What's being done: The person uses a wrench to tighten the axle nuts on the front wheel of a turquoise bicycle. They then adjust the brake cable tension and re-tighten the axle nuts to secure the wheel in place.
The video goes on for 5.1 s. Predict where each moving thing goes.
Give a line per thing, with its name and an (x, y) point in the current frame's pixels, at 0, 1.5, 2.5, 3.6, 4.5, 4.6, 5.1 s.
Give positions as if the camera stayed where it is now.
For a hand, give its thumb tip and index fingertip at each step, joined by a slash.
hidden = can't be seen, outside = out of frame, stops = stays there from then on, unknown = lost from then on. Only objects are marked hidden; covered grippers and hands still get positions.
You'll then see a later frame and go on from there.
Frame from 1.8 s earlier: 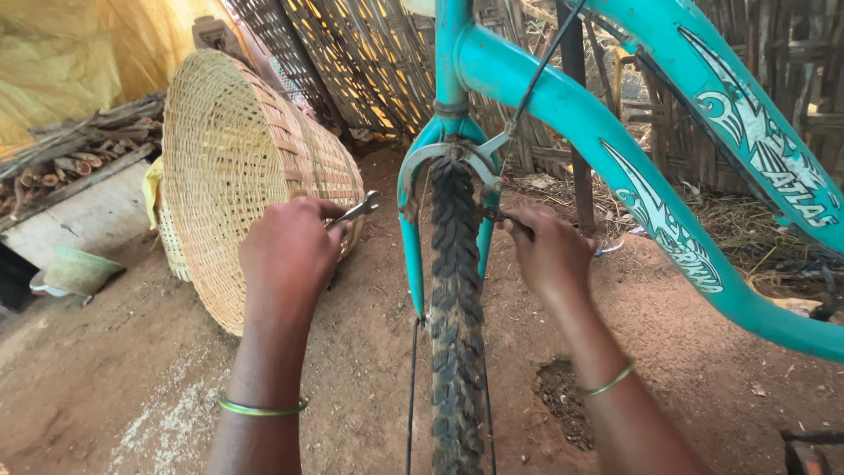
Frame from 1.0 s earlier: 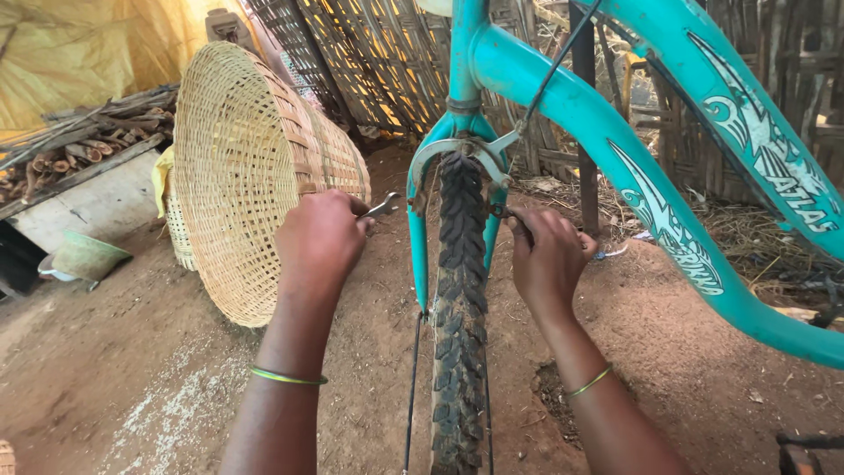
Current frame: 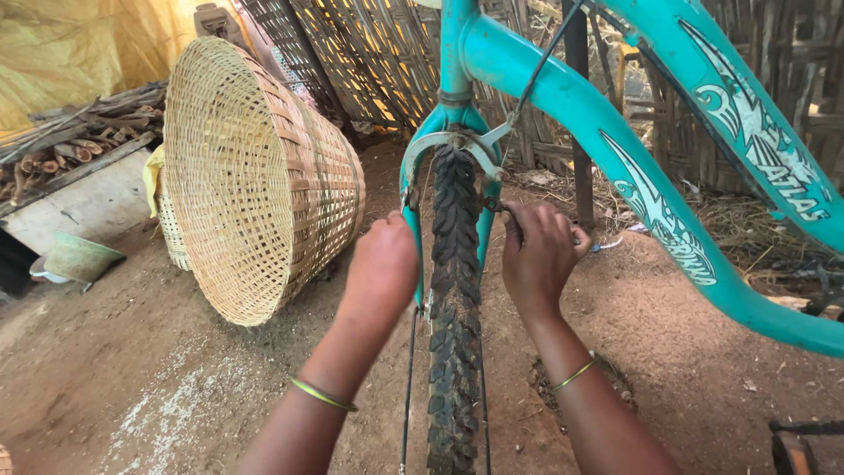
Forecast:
larger open-end steel wrench: (402, 208) (371, 201) (390, 200) (370, 190) (325, 150) (353, 158) (383, 181)
small open-end steel wrench: (513, 219) (512, 220) (513, 220) (509, 222) (524, 261) (524, 249) (527, 194)
left hand: (397, 238)/(395, 229) (364, 215)/(363, 226) (386, 210)/(389, 197) (379, 197)/(365, 193) (333, 160)/(319, 151) (363, 168)/(348, 160) (390, 192)/(376, 183)
right hand: (509, 221)/(510, 204) (507, 223)/(509, 208) (503, 216)/(509, 210) (506, 223)/(508, 216) (517, 258)/(517, 265) (516, 246)/(512, 259) (512, 194)/(519, 191)

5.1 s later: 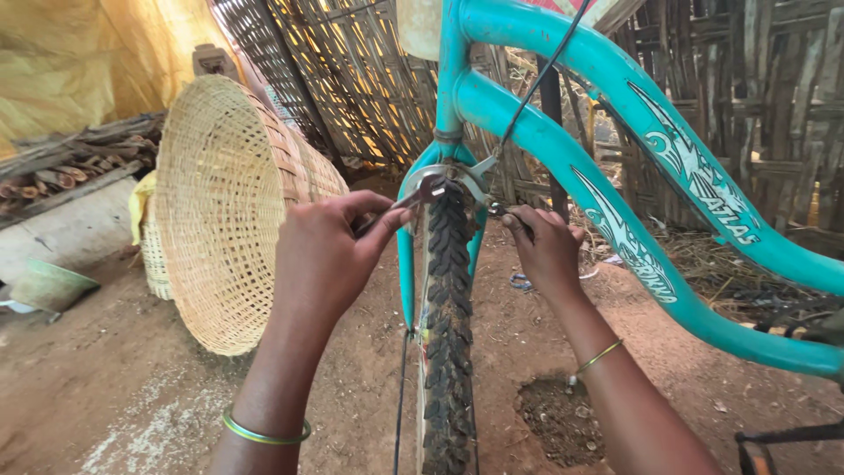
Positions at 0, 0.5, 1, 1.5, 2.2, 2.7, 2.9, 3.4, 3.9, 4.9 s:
larger open-end steel wrench: (400, 205) (397, 211) (433, 232) (442, 234) (424, 200) (391, 194) (374, 186) (378, 176) (321, 180) (395, 123)
small open-end steel wrench: (518, 220) (521, 212) (508, 219) (503, 220) (498, 227) (496, 229) (496, 228) (498, 232) (540, 202) outside
left hand: (406, 213)/(392, 206) (403, 220)/(390, 215) (442, 238)/(420, 237) (449, 243)/(428, 239) (431, 209)/(410, 218) (397, 204)/(376, 212) (377, 198)/(361, 210) (381, 186)/(363, 197) (328, 190)/(309, 200) (391, 145)/(382, 139)
right hand: (505, 220)/(511, 218) (507, 211)/(517, 210) (499, 218)/(505, 216) (496, 216)/(504, 228) (492, 226)/(504, 243) (490, 226)/(502, 241) (489, 227)/(499, 247) (499, 237)/(510, 252) (528, 210)/(510, 214) outside

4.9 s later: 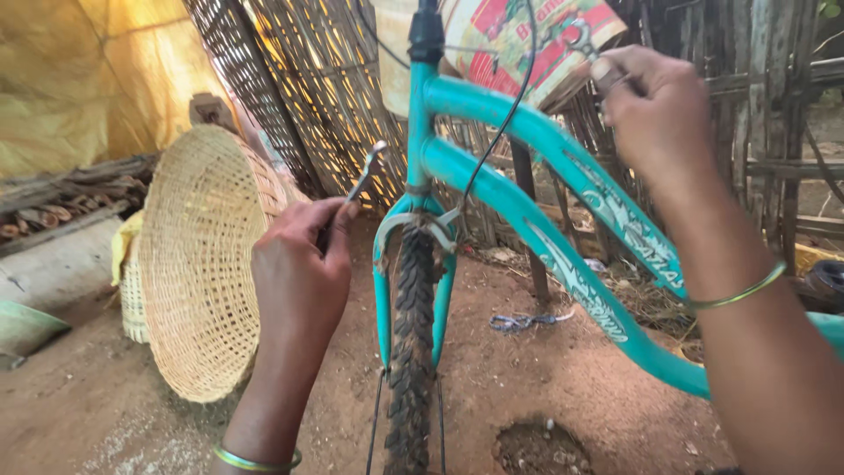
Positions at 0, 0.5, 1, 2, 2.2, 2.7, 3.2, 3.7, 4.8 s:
larger open-end steel wrench: (356, 190) (420, 115) (466, 61) (289, 85) (237, 113) (215, 138) (208, 143) (233, 174) outside
small open-end steel wrench: (596, 59) (561, 80) (577, 78) (558, 113) outside hidden hidden hidden (570, 93)
turquoise bicycle: (501, 198) (501, 198) (501, 198) (501, 198) (501, 198) (507, 182) (511, 186) (509, 190) (492, 192)
left hand: (351, 208)/(345, 202) (360, 17)/(350, 8) (446, 70)/(442, 66) (290, 101)/(282, 80) (240, 136)/(235, 109) (217, 161)/(214, 134) (209, 169)/(210, 143) (231, 187)/(239, 176) (365, 0)/outside
right hand: (595, 63)/(589, 67) (560, 82)/(563, 76) (577, 82)/(573, 76) (550, 115)/(547, 92) (548, 18)/(554, 0) outside outside outside (574, 107)/(565, 106)

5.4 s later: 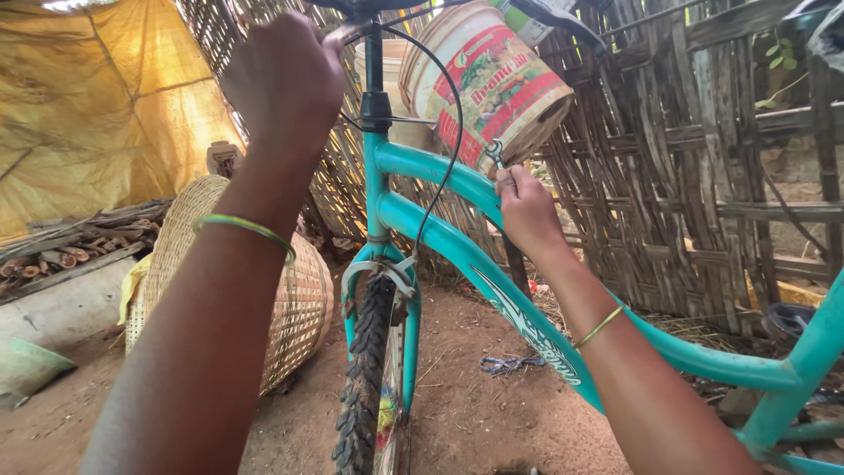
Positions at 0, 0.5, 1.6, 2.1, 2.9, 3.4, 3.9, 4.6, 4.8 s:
larger open-end steel wrench: (338, 37) (343, 38) (343, 49) (329, 47) (308, 45) (310, 40) (316, 50) (321, 124) (292, 76)
small open-end steel wrench: (501, 168) (500, 168) (504, 168) (518, 163) (518, 168) (513, 167) stops
left hand: (338, 39)/(311, 47) (339, 38)/(303, 35) (338, 45)/(319, 66) unknown

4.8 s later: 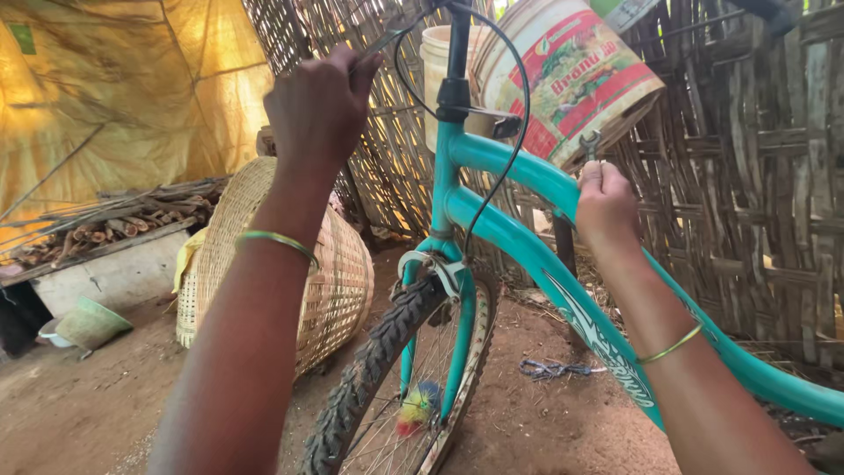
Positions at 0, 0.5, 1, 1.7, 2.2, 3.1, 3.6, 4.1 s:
larger open-end steel wrench: (372, 50) hidden hidden (426, 46) (365, 37) (391, 45) (404, 48) (420, 38)
left hand: (376, 57)/(348, 78) (386, 11)/(351, 13) (393, 15)/(362, 19) (431, 61)/(420, 64) (379, 41)/(360, 58) unknown

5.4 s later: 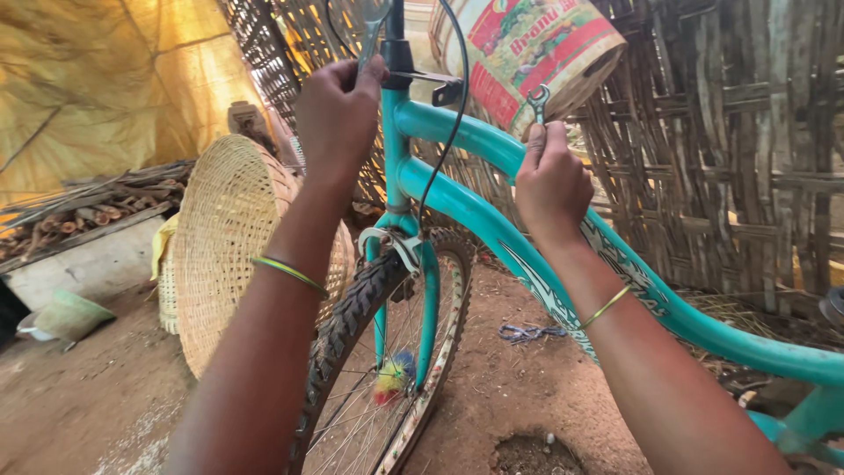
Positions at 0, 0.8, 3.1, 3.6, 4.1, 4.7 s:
larger open-end steel wrench: (368, 50) (294, 35) hidden hidden hidden hidden
left hand: (375, 61)/(374, 75) (300, 30)/(317, 38) unknown

